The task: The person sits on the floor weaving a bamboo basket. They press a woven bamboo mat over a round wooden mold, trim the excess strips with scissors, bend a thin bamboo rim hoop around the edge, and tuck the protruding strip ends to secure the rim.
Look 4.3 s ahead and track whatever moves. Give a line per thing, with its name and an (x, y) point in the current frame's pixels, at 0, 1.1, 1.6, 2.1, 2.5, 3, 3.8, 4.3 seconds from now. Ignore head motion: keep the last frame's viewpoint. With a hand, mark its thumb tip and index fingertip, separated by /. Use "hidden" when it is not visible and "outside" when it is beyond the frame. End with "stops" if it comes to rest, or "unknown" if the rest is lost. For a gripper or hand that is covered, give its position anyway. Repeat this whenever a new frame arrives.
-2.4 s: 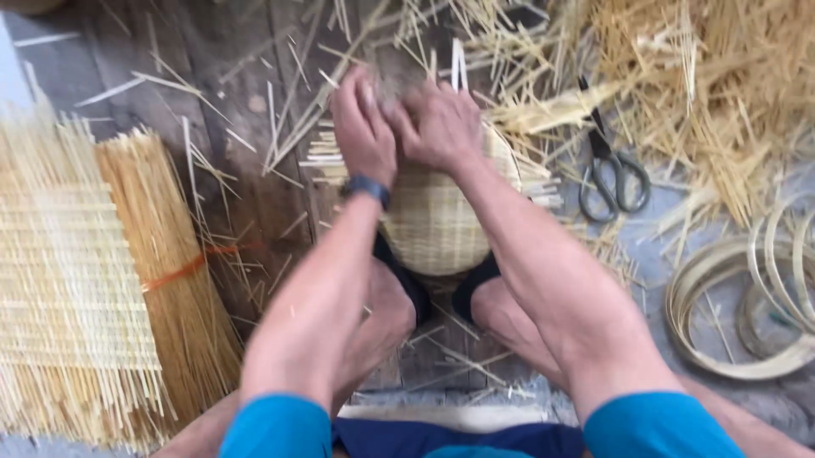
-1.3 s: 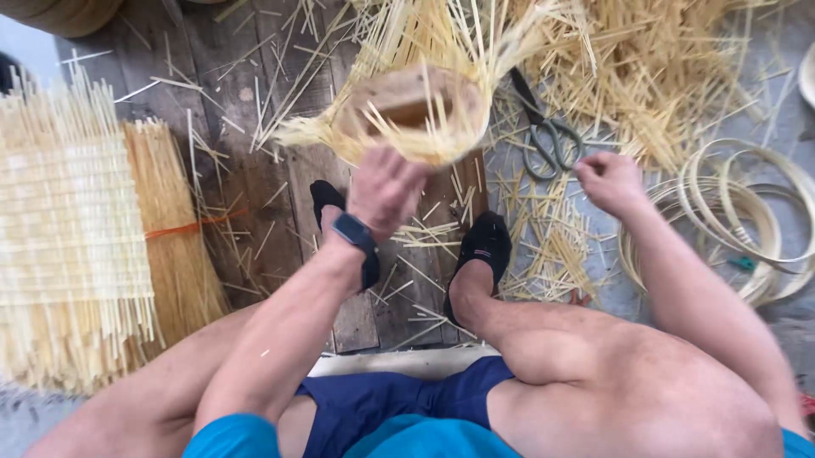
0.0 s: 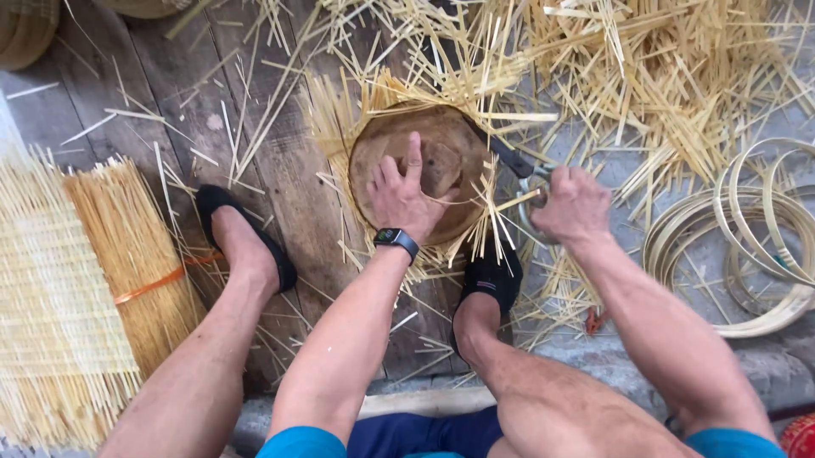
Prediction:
round woven bamboo basket tray: (418, 176) (432, 177) (429, 182) (420, 189) (423, 192) (419, 182) (416, 183) (413, 188)
round wooden mold: (420, 174) (434, 177) (429, 180) (421, 188) (423, 191) (419, 182) (416, 183) (413, 188)
large scissors with gray-green handles: (526, 173) (505, 131) (520, 131) (508, 150) (507, 150) (508, 137) (500, 132) (494, 144)
left hand: (456, 191)/(413, 124) (448, 215)/(441, 142) (464, 206)/(429, 150) (445, 233)/(443, 168) (441, 236)/(438, 163) (447, 201)/(394, 135) (430, 218)/(434, 146) (423, 224)/(444, 156)
right hand: (541, 200)/(559, 183) (523, 146)/(556, 131) (537, 147)/(539, 145) (530, 146)/(539, 151) (534, 140)/(537, 155) (529, 141)/(549, 143) (534, 133)/(541, 139) (520, 154)/(539, 157)

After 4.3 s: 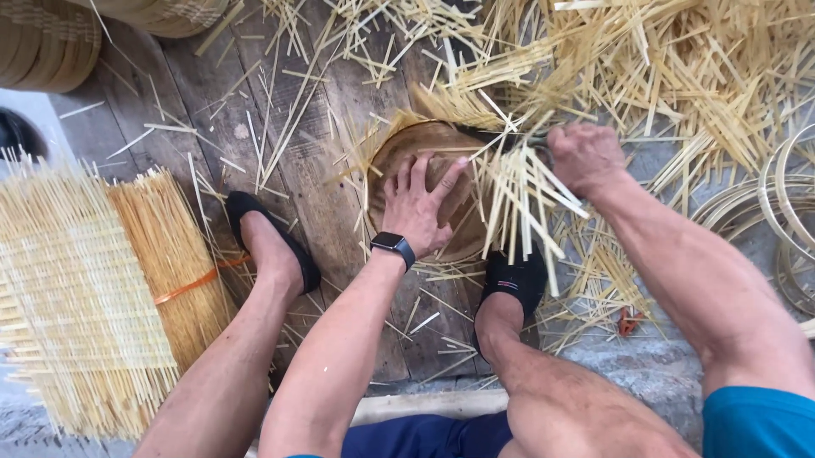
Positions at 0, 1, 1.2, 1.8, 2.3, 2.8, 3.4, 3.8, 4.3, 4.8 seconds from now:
large scissors with gray-green handles: (520, 141) (647, 79) (614, 166) (558, 137) (592, 214) (673, 75) (572, 209) (558, 173) (530, 147) (519, 139)
left hand: (445, 225)/(465, 157) (448, 226)/(469, 162) (452, 218)/(455, 150) (456, 217)/(450, 148) (478, 196)/(416, 149) (468, 195)/(421, 162) (527, 201)/(515, 152) (473, 190)/(395, 146) (474, 203)/(425, 142) (472, 218)/(442, 148)
right hand: (548, 150)/(569, 153) (604, 121)/(608, 129) (594, 195)/(615, 203) (559, 160)/(582, 169) (593, 243)/(593, 237) (650, 111)/(681, 126) (556, 234)/(571, 228) (549, 198)/(591, 177) (543, 159)/(574, 150) (532, 160)/(563, 135)

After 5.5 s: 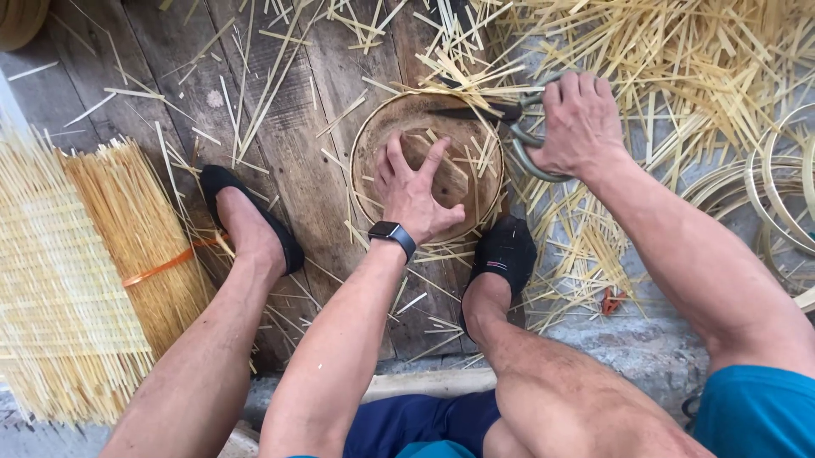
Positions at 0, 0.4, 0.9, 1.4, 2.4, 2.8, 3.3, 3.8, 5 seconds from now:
round woven bamboo basket tray: (427, 167) (427, 169) (421, 176) (421, 177) (439, 184) (439, 183) (439, 181) (440, 188) (434, 161)
round wooden mold: (427, 167) (427, 169) (421, 176) (421, 177) (439, 184) (439, 183) (439, 181) (440, 188) (432, 160)
large scissors with gray-green handles: (512, 114) (508, 110) (508, 112) (520, 112) (584, 128) (585, 146) (524, 131) (590, 110) (557, 80)
left hand: (458, 208)/(447, 136) (451, 214)/(447, 147) (441, 227)/(449, 171) (429, 238)/(448, 187) (415, 103)/(412, 116) (429, 147)/(404, 102) (434, 149)/(401, 103) (438, 121)/(424, 116) (366, 179)/(360, 183)
right hand: (518, 137)/(566, 99) (554, 121)/(571, 119) (550, 121)/(570, 122) (551, 120)/(568, 123) (535, 161)/(552, 137) (590, 198)/(602, 172) (537, 158)/(575, 134) (566, 160)/(595, 126) (503, 161)/(506, 155)

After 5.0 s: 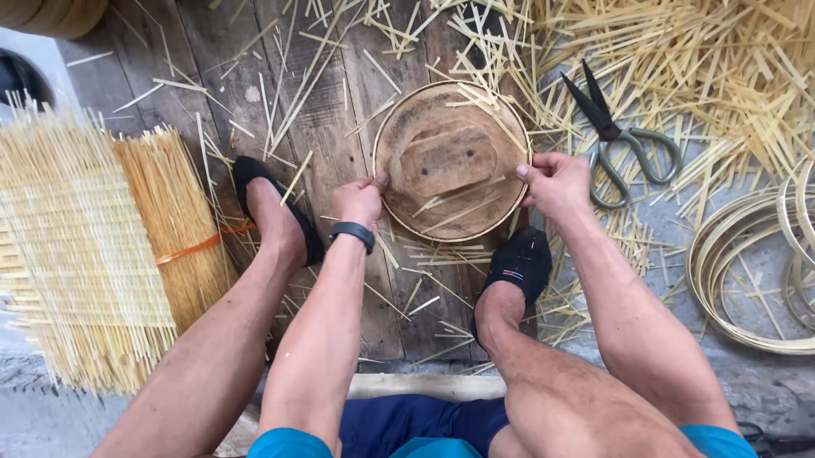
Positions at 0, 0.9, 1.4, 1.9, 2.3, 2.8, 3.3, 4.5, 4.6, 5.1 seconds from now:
round woven bamboo basket tray: (452, 162) (436, 138) (440, 165) (405, 158) (392, 124) hidden hidden hidden hidden hidden
round wooden mold: (451, 160) (437, 139) (447, 176) (622, 136) (616, 156) (617, 174) (620, 167) (384, 182) stops
square woven bamboo mat: (79, 248) (79, 248) (79, 248) (79, 248) (79, 248) (79, 248) (79, 248) (79, 248) (73, 263) (226, 159)
left hand: (385, 174)/(378, 177) (405, 209)/(393, 193) (382, 141)/(397, 132) (340, 128)/(329, 124) (433, 202)/(435, 174) (232, 35)/outside (230, 19)/outside (254, 185)/(174, 152) (198, 222)/(81, 195) (276, 250)/(260, 215)
right hand: (520, 166)/(524, 161) (482, 182)/(540, 128) (446, 214)/(459, 153) (593, 163)/(667, 112) (580, 174)/(647, 117) (580, 188)/(647, 130) (586, 190)/(650, 130) (505, 195)/(505, 185) (499, 206)/(501, 197) (532, 173)/(502, 174)

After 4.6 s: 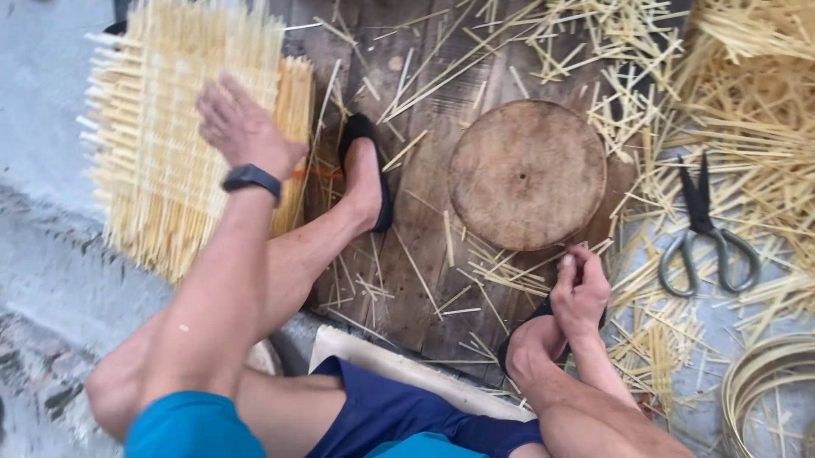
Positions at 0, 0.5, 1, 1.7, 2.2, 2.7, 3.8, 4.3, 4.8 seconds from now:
square woven bamboo mat: (189, 134) (416, 105) (536, 187) (537, 177) (553, 168) (553, 155) (520, 197) stops
thin bamboo rim hoop: hidden hidden hidden hidden hidden outside (752, 448) (570, 399) (571, 169)
left hand: (305, 150)/(233, 81) (410, 194)/(422, 157) (495, 219)/(466, 172) (493, 209)/(459, 161) (497, 244)/(540, 201) (504, 254)/(545, 201) (716, 335)/(711, 333) (552, 188)/(523, 260) (450, 138)/(467, 153)
right hand: (568, 253)/(571, 246) (627, 232)/(593, 224) (616, 247)/(612, 251) (568, 231)/(604, 209) (616, 232)/(654, 216) outside outside (547, 270)/(547, 270) (715, 215)/(665, 209)

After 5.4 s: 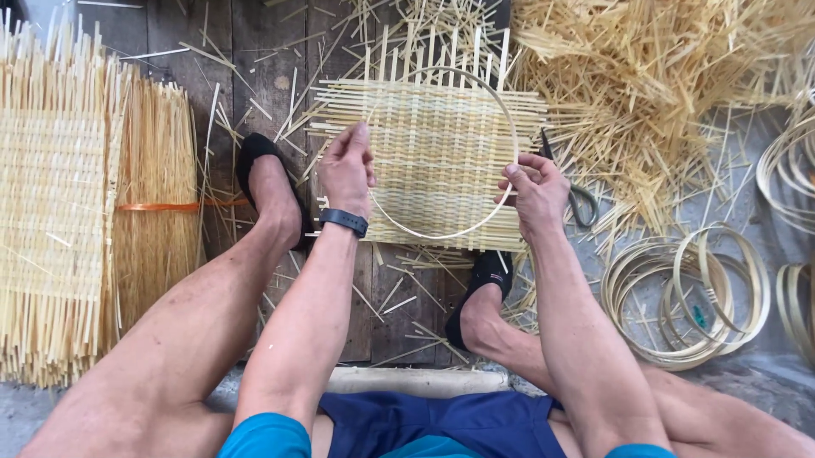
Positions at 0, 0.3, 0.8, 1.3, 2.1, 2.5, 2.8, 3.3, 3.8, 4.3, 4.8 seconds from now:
thin bamboo rim hoop: (441, 153) (426, 183) (418, 187) (426, 188) (425, 189) (430, 199) (429, 194) (418, 185) (418, 193) (440, 175) (422, 170)
left hand: (359, 128)/(365, 127) (362, 176)/(356, 168) (349, 188)/(346, 169) (360, 199)/(352, 178) (360, 183)/(336, 175) (358, 190)/(355, 191) (357, 190)/(353, 185) (352, 185)/(322, 170) (352, 195)/(345, 194) (438, 105)/(430, 92) (416, 105)/(416, 106)
right hand: (511, 165)/(514, 159) (489, 191)/(496, 177) (487, 184)/(492, 174) (489, 177)/(496, 176) (490, 180)/(495, 178) (492, 183)/(500, 179) (488, 183)/(495, 178) (481, 173)/(489, 171) (478, 175)/(488, 176) (397, 253)/(406, 197) (430, 129)/(431, 110)

